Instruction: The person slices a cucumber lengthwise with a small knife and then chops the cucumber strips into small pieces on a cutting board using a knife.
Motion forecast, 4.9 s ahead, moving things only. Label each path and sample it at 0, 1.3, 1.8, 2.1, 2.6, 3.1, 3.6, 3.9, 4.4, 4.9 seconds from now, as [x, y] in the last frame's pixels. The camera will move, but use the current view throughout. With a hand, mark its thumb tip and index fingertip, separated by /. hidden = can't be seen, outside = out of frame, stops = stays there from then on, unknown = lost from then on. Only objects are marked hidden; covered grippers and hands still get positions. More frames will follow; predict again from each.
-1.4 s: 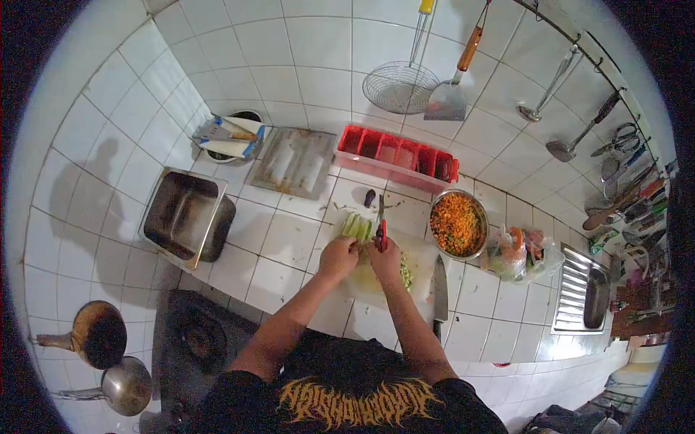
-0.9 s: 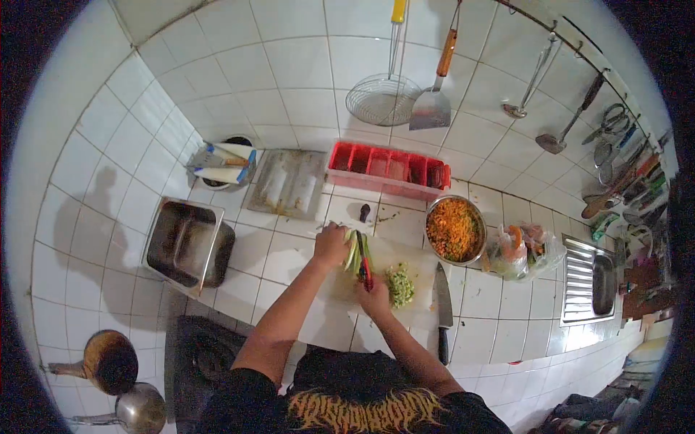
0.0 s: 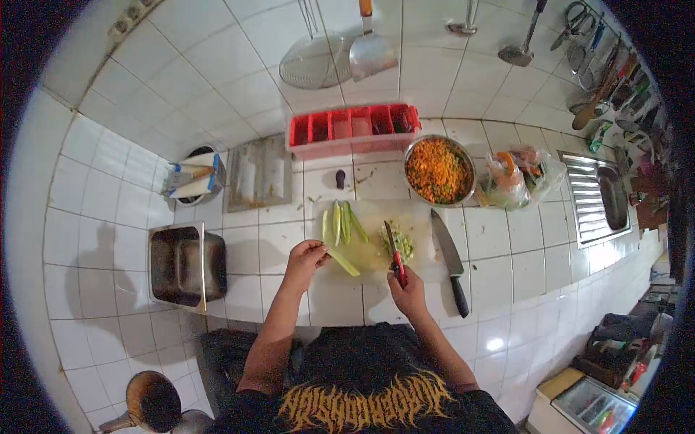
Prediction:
small red-handled knife: [395, 257] [345, 269] [349, 271] [352, 272] [369, 278] [390, 284] [416, 293] [412, 279] [373, 261] [368, 259]
single cucumber strip: [341, 260] [338, 269] [341, 268] [343, 268] [348, 269] [350, 266] [355, 267] [347, 262] [342, 260] hidden
left hand: [325, 248]/[324, 246] [329, 268]/[326, 265] [331, 271]/[328, 263] [331, 269]/[328, 265] [333, 266]/[331, 266] [338, 262]/[335, 262] [359, 262]/[341, 256] [354, 269]/[344, 266] [347, 268]/[338, 264] [325, 234]/[320, 228]
right hand: [390, 274]/[394, 274] [352, 281]/[355, 269] [356, 283]/[357, 266] [361, 287]/[362, 271] [381, 293]/[381, 280] [402, 299]/[405, 292] [428, 306]/[422, 296] [419, 294]/[417, 285] [377, 278]/[380, 275] [370, 271]/[372, 267]

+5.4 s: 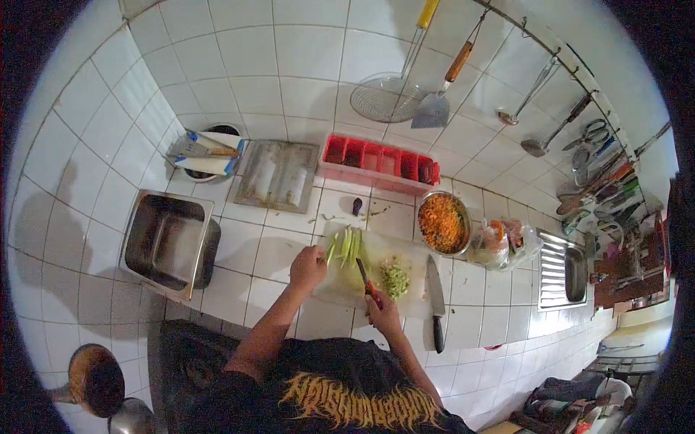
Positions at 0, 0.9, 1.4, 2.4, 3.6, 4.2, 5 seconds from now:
small red-handled knife: [367, 283] [397, 284] [400, 252] [401, 249] [389, 242] [446, 294] [455, 313]
large black-handled chef's knife: [437, 301] [437, 301] [437, 301] [437, 295] [380, 227] [449, 287] [410, 293]
left hand: [324, 262]/[320, 254] [366, 269]/[369, 262] [366, 263]/[373, 259] [355, 272]/[353, 263] [326, 300]/[320, 285] [331, 296]/[326, 283] [347, 263]/[342, 247]
right hand: [367, 297]/[367, 294] [393, 298]/[392, 298] [401, 268]/[403, 265] [434, 320]/[453, 317] [397, 260]/[409, 259] [440, 308]/[449, 311] [410, 323]/[414, 323]

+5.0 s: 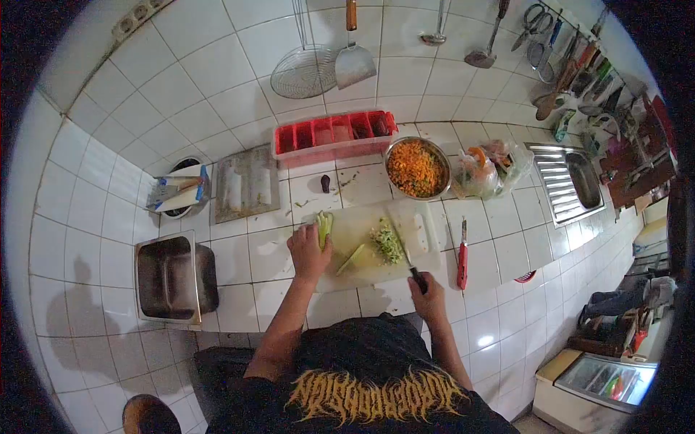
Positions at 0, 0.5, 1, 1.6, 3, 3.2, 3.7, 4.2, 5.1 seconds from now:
large black-handled chef's knife: [404, 250] [371, 252] [365, 248] [363, 246] [358, 238] [358, 239] [357, 240] [357, 244] [361, 246]
left hand: [328, 241]/[318, 227] [357, 261]/[356, 252] stops
right hand: [410, 280]/[417, 279] [389, 283]/[393, 278] [377, 284]/[387, 283] [372, 284]/[384, 282] [365, 271]/[376, 269] [366, 272]/[377, 271] [364, 274]/[376, 274] [367, 278]/[377, 276] [370, 279]/[381, 278]

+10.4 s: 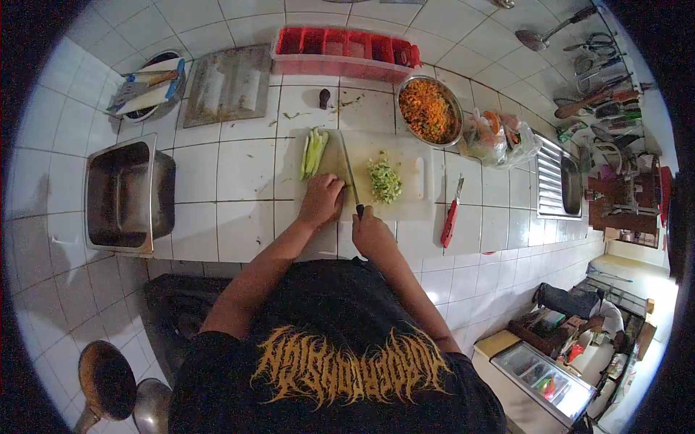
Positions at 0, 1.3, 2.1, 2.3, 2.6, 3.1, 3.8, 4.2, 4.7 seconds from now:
large black-handled chef's knife: [352, 178] [348, 178] [344, 177] [362, 179] [366, 180] [360, 177] [356, 183] [352, 182] [350, 176]
right hand: [356, 219]/[367, 218] [352, 217]/[363, 218] [346, 220]/[356, 215] [361, 218]/[370, 219] [370, 214]/[376, 216] [361, 217]/[371, 218] [359, 220]/[369, 222] [356, 223]/[367, 222] [353, 215]/[363, 214]

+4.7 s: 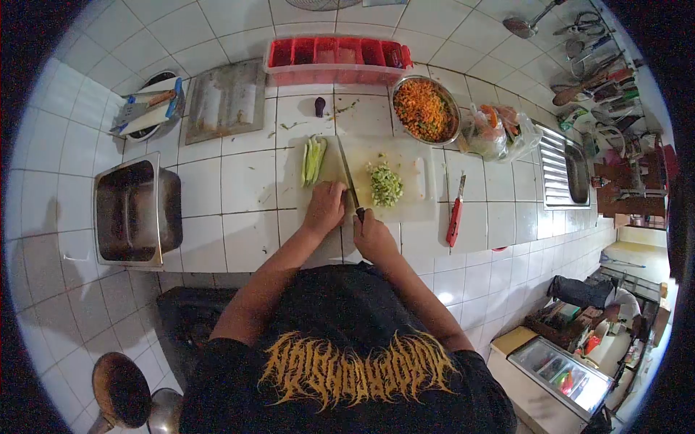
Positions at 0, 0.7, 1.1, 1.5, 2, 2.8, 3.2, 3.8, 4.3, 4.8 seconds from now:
large black-handled chef's knife: [350, 181] [346, 182] [345, 181] [365, 179] [377, 186] [372, 187] [373, 194] [374, 188] [381, 185] [380, 187]
left hand: [341, 198]/[342, 189] [341, 197]/[341, 189] [342, 198]/[342, 191] [350, 195]/[350, 189] [358, 245]/[364, 232] [346, 205]/[345, 198] [309, 216]/[308, 211] [351, 237]/[355, 227] [356, 239]/[360, 233] [361, 237]/[364, 231]
right hand: [355, 220]/[365, 218] [356, 222]/[367, 222] [353, 220]/[363, 220] [367, 217]/[377, 219] [386, 223]/[392, 223] [385, 226]/[390, 227] [384, 233]/[388, 237] [383, 228]/[383, 238] [386, 223]/[384, 231] [384, 223]/[384, 232]

